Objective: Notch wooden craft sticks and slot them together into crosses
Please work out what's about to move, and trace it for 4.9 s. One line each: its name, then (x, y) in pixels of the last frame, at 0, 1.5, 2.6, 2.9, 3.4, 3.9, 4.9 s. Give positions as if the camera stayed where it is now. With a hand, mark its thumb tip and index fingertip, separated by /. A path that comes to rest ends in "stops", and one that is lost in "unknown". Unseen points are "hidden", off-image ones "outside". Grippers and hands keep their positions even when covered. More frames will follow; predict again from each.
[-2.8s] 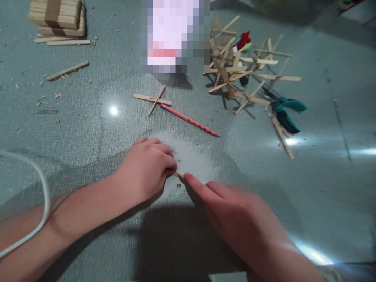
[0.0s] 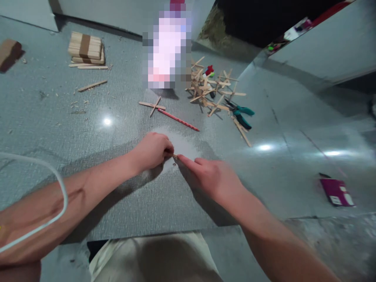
yellow and black utility knife: hidden (226, 174) (215, 176) (231, 186) (259, 218) (266, 227) (199, 159)
wooden craft stick: (175, 157) (190, 153) (190, 163) (194, 181) (201, 188) (203, 188) (178, 149)
left hand: (167, 152)/(171, 159) (186, 161)/(187, 163) (196, 176)/(190, 171) (203, 190)/(192, 190) (197, 211)/(197, 191) (199, 198)/(190, 191) (172, 149)/(173, 149)
right hand: (196, 168)/(178, 158) (211, 158)/(206, 153) (192, 171)/(196, 167) (203, 182)/(207, 185) (225, 197)/(219, 203) (227, 199)/(221, 206) (196, 160)/(196, 163)

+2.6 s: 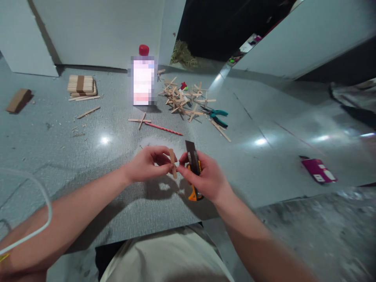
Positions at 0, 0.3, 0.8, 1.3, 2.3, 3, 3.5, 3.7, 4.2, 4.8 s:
yellow and black utility knife: (194, 170) (207, 175) (223, 193) (228, 199) (187, 160) (177, 160) hidden hidden hidden (187, 156)
wooden craft stick: (173, 163) (181, 176) (198, 176) (197, 172) (170, 133) (167, 135) (166, 137) (166, 138) (167, 140) (167, 142)
left hand: (178, 171)/(175, 169) (182, 181)/(176, 182) (179, 197)/(178, 182) (181, 188)/(172, 183) (162, 155)/(163, 155) (160, 156)/(162, 157) stops
right hand: (176, 169)/(180, 165) (186, 176)/(189, 178) (200, 183)/(194, 188) (203, 185)/(195, 190) (184, 161)/(185, 165) (181, 163)/(179, 166) (181, 162)/(178, 166) (183, 162)/(179, 166) (186, 162)/(180, 166) (185, 156)/(183, 159)

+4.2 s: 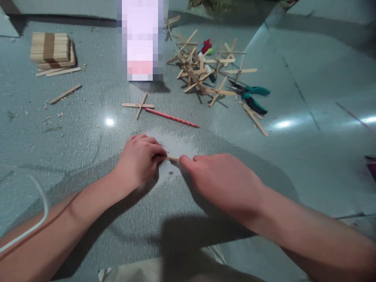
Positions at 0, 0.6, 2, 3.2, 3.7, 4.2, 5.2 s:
yellow and black utility knife: hidden (201, 160) (202, 155) (191, 150) (191, 151) (195, 153) (201, 149)
wooden craft stick: (171, 159) (171, 165) (188, 176) hidden hidden hidden (173, 161)
left hand: (160, 155)/(166, 160) (161, 157)/(164, 161) (166, 161)/(165, 163) unknown
right hand: (199, 168)/(188, 172) (198, 161)/(194, 164) (193, 159)/(192, 157) (190, 153)/(183, 148) (190, 154)/(183, 149) (191, 153)/(189, 143) (194, 152)/(194, 149)

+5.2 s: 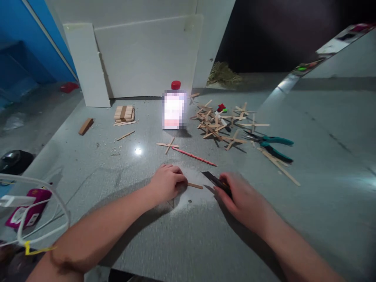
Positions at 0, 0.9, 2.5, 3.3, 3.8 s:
yellow and black utility knife: (220, 184) (206, 187) hidden hidden hidden
wooden craft stick: (192, 185) (188, 184) (183, 180) (180, 177) hidden
left hand: (182, 184)/(185, 186) (183, 182)/(186, 184) (181, 180)/(184, 184) (180, 178)/(185, 181) (179, 177)/(184, 182)
right hand: (213, 186)/(214, 184) (210, 193)/(199, 185) unknown

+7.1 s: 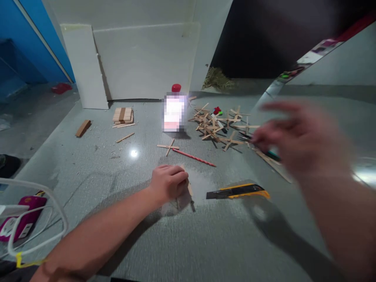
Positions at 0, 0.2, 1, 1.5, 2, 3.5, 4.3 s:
wooden craft stick: (190, 188) (186, 184) (197, 175) (197, 177) (198, 178) (205, 176) (201, 182)
left hand: (183, 177)/(185, 181) (183, 175)/(185, 179) (194, 182)/(198, 178) (199, 183)/(198, 183) (194, 181)/(194, 182) (195, 180)/(193, 179) (192, 180)/(188, 169)
right hand: (236, 142)/(233, 135) (193, 183)/(192, 176) (191, 188)/(194, 178) (192, 191)/(193, 182) (191, 191)/(191, 183) (195, 192)/(193, 182) (200, 193)/(198, 187)

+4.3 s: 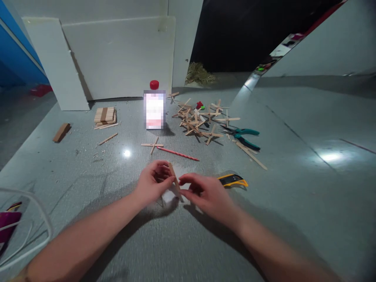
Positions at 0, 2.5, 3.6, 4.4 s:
wooden craft stick: (175, 180) (172, 175) (187, 182) (211, 181)
left hand: (174, 177)/(170, 167) (180, 208)/(183, 201) (173, 184)/(178, 185) (164, 146)/(159, 141)
right hand: (181, 189)/(180, 184) (219, 153)/(210, 144) (185, 182)/(180, 180) (196, 174)/(198, 175)

